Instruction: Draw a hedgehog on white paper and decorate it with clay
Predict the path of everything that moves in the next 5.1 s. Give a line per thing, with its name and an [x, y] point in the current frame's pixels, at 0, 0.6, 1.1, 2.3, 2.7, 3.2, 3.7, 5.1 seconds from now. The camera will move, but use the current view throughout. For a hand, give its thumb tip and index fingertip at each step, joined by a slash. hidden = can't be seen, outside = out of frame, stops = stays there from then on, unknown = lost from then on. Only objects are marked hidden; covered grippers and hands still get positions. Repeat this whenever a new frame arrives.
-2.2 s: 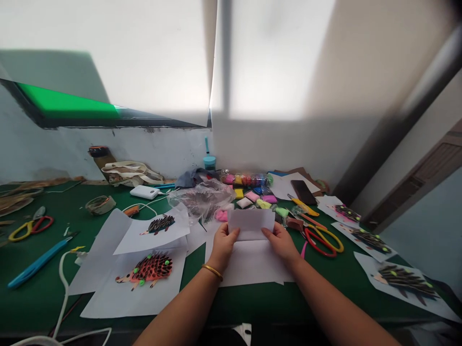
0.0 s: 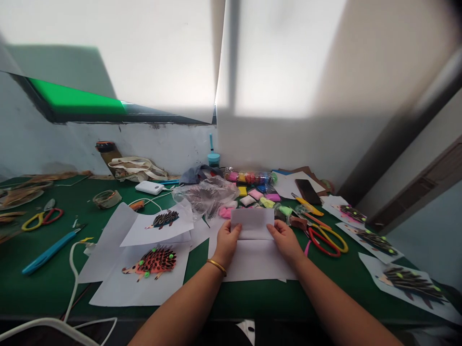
small white paper piece: [253, 224] [253, 224] [252, 224] [252, 224] [260, 237] [254, 227] [253, 229] [253, 233]
left hand: [242, 224]/[241, 221] [241, 224]/[241, 221] [241, 224]/[241, 221] [240, 223]/[241, 222] [247, 229]/[249, 227] [247, 226]/[245, 217] [254, 234]/[252, 229] [240, 222]/[241, 229]
right hand: [268, 225]/[267, 228] [268, 224]/[267, 228] [269, 224]/[268, 229] [268, 225]/[265, 225] [265, 230]/[259, 223] [264, 222]/[260, 225] [262, 228]/[257, 229] [259, 231]/[255, 231]

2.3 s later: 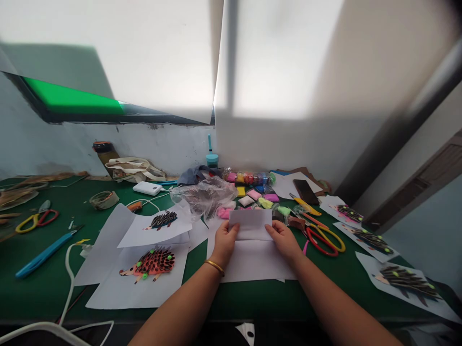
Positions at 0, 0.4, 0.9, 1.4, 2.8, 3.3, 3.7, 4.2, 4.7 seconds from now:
small white paper piece: [250, 225] [259, 238] [253, 227] [252, 229] [251, 234] [250, 238] [250, 240] [253, 232] [254, 227]
left hand: [239, 224]/[239, 222] [245, 229]/[248, 228] [245, 227]/[244, 217] [252, 234]/[251, 230] [239, 223]/[240, 229] [232, 219]/[235, 224] [230, 218]/[231, 222] [243, 227]/[245, 230] [241, 225]/[245, 229]
right hand: [267, 225]/[264, 225] [263, 230]/[258, 224] [262, 223]/[259, 225] [260, 229]/[255, 229] [258, 231]/[254, 232] [256, 234]/[253, 235] [256, 234]/[253, 236] [260, 228]/[256, 228] [260, 228]/[256, 225]

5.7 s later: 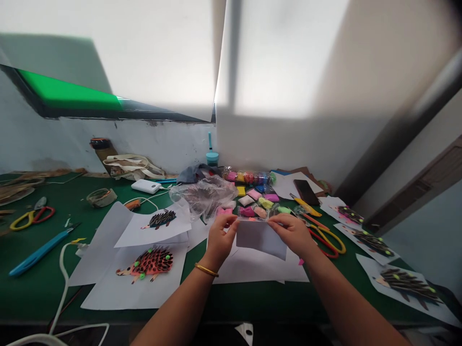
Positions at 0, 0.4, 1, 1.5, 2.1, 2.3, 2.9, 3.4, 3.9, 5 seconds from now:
small white paper piece: [260, 237] [258, 239] [252, 237] [257, 251] [258, 246] [253, 248] [253, 266] [246, 258] [251, 243] [251, 229]
left hand: [240, 223]/[240, 218] [252, 229]/[256, 231] [240, 226]/[243, 228] [253, 232]/[254, 237] [244, 225]/[245, 220] [242, 223]/[245, 226] [251, 236]/[254, 238] [240, 229]/[243, 231] [235, 215]/[233, 212] [255, 230]/[254, 229]
right hand: [269, 223]/[265, 224] [263, 228]/[258, 228] [279, 226]/[277, 229] [262, 234]/[262, 240] [268, 233]/[266, 239] [270, 234]/[269, 240] [263, 244]/[258, 247] [271, 249]/[269, 255] [276, 242]/[275, 247] [267, 228]/[260, 228]

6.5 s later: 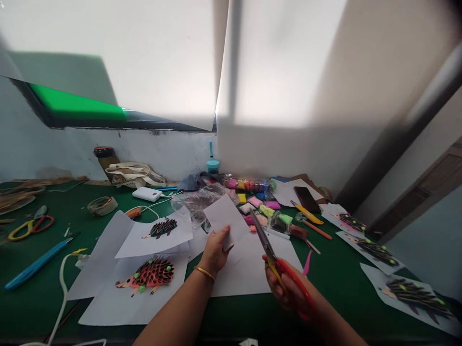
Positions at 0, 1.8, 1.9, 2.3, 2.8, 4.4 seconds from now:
right hand: [282, 273]/[266, 261] [284, 267]/[260, 270] [283, 266]/[260, 269] [284, 263]/[259, 268] [286, 261]/[257, 264] [286, 258]/[260, 266]

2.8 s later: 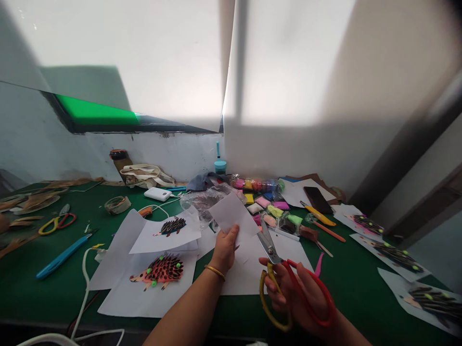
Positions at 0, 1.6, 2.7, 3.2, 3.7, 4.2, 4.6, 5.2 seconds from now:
small white paper piece: [234, 218] hidden [239, 220] [242, 222] [239, 224] stops

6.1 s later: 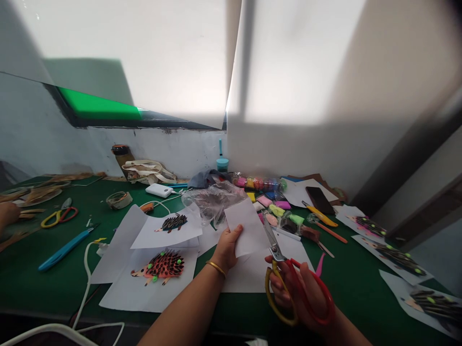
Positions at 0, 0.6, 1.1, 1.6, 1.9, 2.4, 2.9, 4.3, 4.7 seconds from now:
small white paper piece: [246, 227] [245, 231] [246, 232] [245, 232] [245, 232] [250, 235] [251, 235] [256, 240] [255, 239]
large scissors with red and yellow handles: [284, 268] [283, 270] [282, 266] [283, 266] [283, 266] [284, 265] [285, 264] [287, 260] [312, 252]
left hand: [244, 225]/[245, 223] [243, 224]/[242, 221] [245, 225]/[243, 220] [244, 225]/[243, 221] [244, 226]/[243, 221] [249, 229]/[249, 225] [250, 229]/[250, 226] [253, 233]/[254, 230] [253, 231]/[252, 229]
right hand: [301, 259]/[271, 262] [298, 261]/[270, 266] [297, 258]/[271, 262] [299, 261]/[272, 263] [300, 262]/[273, 263] [298, 256]/[279, 279] [302, 259]/[283, 276] [306, 255]/[285, 269] [304, 249]/[306, 237]

